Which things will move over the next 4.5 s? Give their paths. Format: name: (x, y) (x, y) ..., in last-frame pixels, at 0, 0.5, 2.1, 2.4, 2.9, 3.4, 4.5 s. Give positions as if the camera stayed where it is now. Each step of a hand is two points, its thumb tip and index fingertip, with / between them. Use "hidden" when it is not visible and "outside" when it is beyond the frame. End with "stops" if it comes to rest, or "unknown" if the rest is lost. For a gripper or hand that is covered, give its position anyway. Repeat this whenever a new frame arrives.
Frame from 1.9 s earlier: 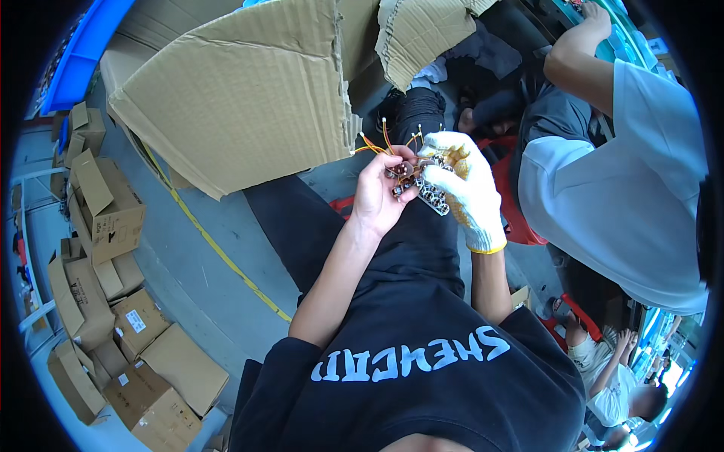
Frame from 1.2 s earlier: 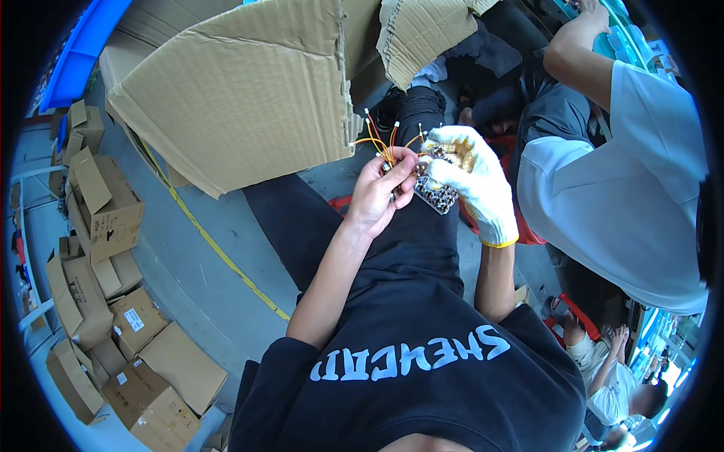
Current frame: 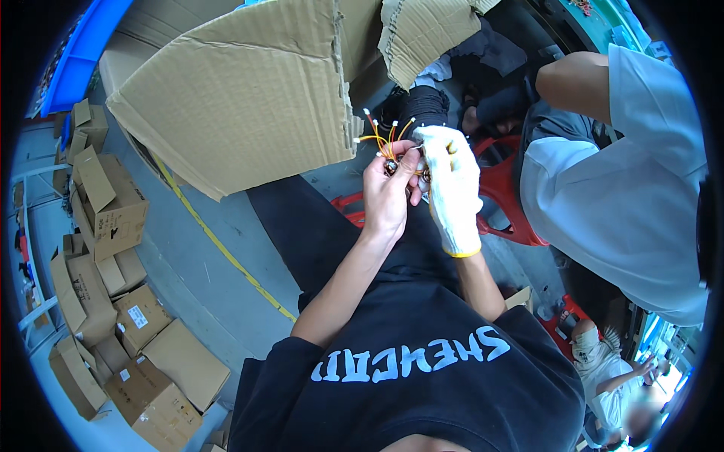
bunch of small round wired circuit boards: (391, 165) (410, 180) hidden hidden hidden hidden hidden
small circuit board piece with orange wire: (424, 172) (437, 164) (445, 116) (433, 162) (416, 151) (396, 161) (375, 169)
right hand: (426, 148)/(421, 138) (448, 144)/(443, 133) (458, 89)/(452, 79) (439, 152)/(440, 124) (419, 166)/(424, 131) (399, 169)/(397, 148) (430, 152)/(430, 135)

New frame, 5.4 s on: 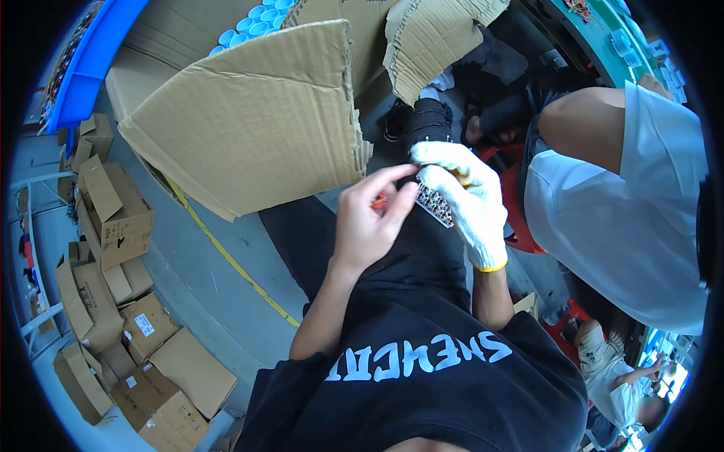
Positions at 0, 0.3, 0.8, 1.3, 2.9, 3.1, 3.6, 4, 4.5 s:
brown panel of round circuit boards: (434, 203) (434, 203) (434, 203) (434, 203) (441, 197) (450, 181) (454, 188) (441, 178) (450, 189)
small circuit board piece with orange wire: (379, 202) (371, 184) (367, 188) (364, 192) hidden hidden hidden hidden hidden
left hand: (416, 185)/(411, 176) (413, 179)/(406, 176) (417, 179)/(411, 184) (383, 171)/(389, 177) unknown
right hand: (430, 176)/(427, 149) (423, 193)/(431, 168) (417, 211)/(434, 182) (422, 188)/(433, 172) (446, 191)/(462, 161) (455, 179)/(463, 149) (463, 183)/(481, 142) (466, 185)/(471, 150) (452, 185)/(454, 156)

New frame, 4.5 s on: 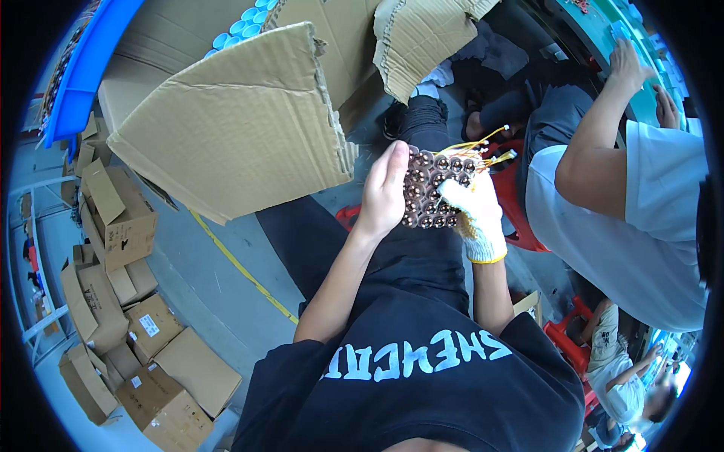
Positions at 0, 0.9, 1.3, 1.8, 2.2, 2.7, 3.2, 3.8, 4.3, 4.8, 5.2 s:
brown panel of round circuit boards: (436, 189) (439, 189) (453, 181) (456, 171) (432, 185) hidden hidden hidden (418, 202) stops
strip of round circuit boards with wires: hidden (394, 158) (434, 143) (387, 128) (397, 157) (384, 134) (400, 160) (390, 165) (295, 168) (396, 151) (420, 145)
left hand: (399, 145)/(417, 160) (387, 133)/(389, 139) (441, 128)/(429, 128) (365, 94)/(370, 97) (361, 121)/(392, 121) (354, 137)/(371, 130) (369, 144)/(380, 135) (363, 117)/(380, 119) (303, 116)/(293, 112) (358, 140)/(348, 133) (372, 170)/(368, 162)
right hand: (440, 184)/(443, 154) (443, 203)/(455, 148) (460, 198)/(458, 152) (441, 184)/(454, 149) (433, 195)/(456, 154) (390, 154)/(393, 138) (395, 164)/(395, 155) (458, 128)/(419, 125) (450, 139)/(427, 125) (444, 186)/(414, 151) (393, 166)/(383, 142)

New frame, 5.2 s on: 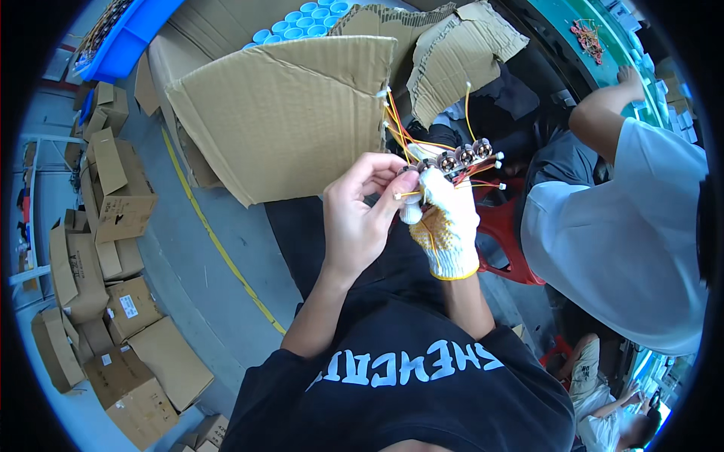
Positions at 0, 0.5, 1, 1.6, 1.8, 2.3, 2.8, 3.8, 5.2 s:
strip of round circuit boards with wires: (450, 160) (467, 154) (450, 159) (457, 161) (449, 170) (497, 182) (436, 184) (440, 193) (415, 184)
pair of round red circuit boards with wires: hidden hidden hidden (394, 178) (398, 181) (394, 185) (379, 184) (370, 209) (371, 182)
left hand: (408, 175)/(404, 168) (387, 158)/(395, 160) (413, 161)/(414, 171) (394, 165)/(410, 175) (389, 157)/(410, 176) (388, 162)/(409, 162) (390, 185)/(394, 171) (392, 192)/(385, 184) (369, 182)/(368, 165)
right hand: (424, 176)/(416, 155) (448, 164)/(428, 147) (433, 177)/(426, 171) (457, 163)/(432, 162) (440, 174)/(431, 166) (481, 180)/(482, 153) (428, 201)/(418, 165) (407, 199)/(422, 171) (385, 200)/(399, 178)

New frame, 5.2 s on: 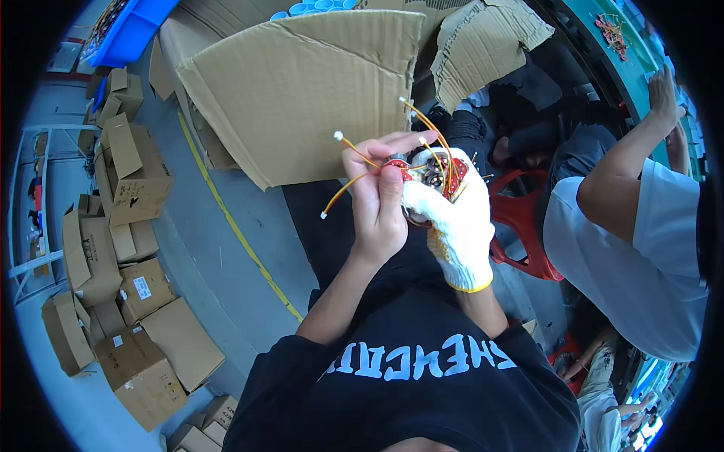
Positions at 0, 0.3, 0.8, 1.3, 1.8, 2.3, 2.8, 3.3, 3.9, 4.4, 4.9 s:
strip of round circuit boards with wires: (441, 173) (456, 176) (461, 206) (460, 209) (465, 193) (479, 187) (458, 168) (431, 170) (465, 151) (455, 167) (470, 186)
pair of round red circuit boards with wires: (395, 168) (402, 169) (404, 181) (405, 189) (405, 184) (385, 170) outside hidden hidden hidden hidden
left hand: (394, 168)/(392, 151) (405, 174)/(395, 163) (410, 183)/(399, 172) (408, 184)/(397, 174) (410, 188)/(391, 184) (391, 170)/(375, 164) outside unknown
right hand: (409, 187)/(423, 165) (417, 181)/(439, 156) (431, 191)/(444, 172) (429, 194)/(449, 175) (429, 190)/(448, 160) (435, 191)/(458, 158) (435, 179)/(442, 154) (420, 180)/(428, 159) (479, 148)/(453, 129) (467, 161)/(447, 144) (482, 184)/(465, 163)

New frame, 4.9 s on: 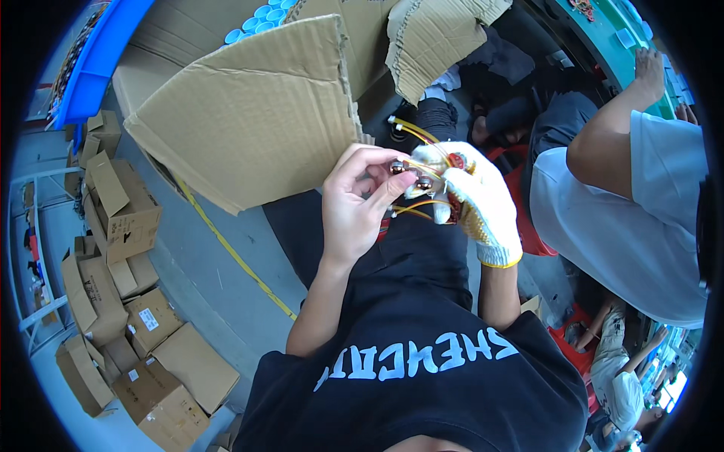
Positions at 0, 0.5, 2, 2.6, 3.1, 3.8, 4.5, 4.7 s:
strip of round circuit boards with wires: (436, 181) (443, 171) (415, 171) (400, 173) (412, 169) (407, 159) (409, 162) (394, 154)
left hand: (411, 178)/(400, 161) (395, 192)/(393, 182) (369, 183)/(364, 175) (368, 172)/(370, 165) (383, 170)/(380, 166) (318, 170)/(326, 167) (384, 176)/(372, 160) (380, 161)/(372, 149)
right hand: (447, 177)/(428, 157) (460, 150)/(448, 130) (387, 187)/(388, 149) (388, 182)/(385, 158) (397, 173)/(392, 155) (429, 133)/(410, 129) (421, 143)/(404, 132) (408, 147)/(395, 138)

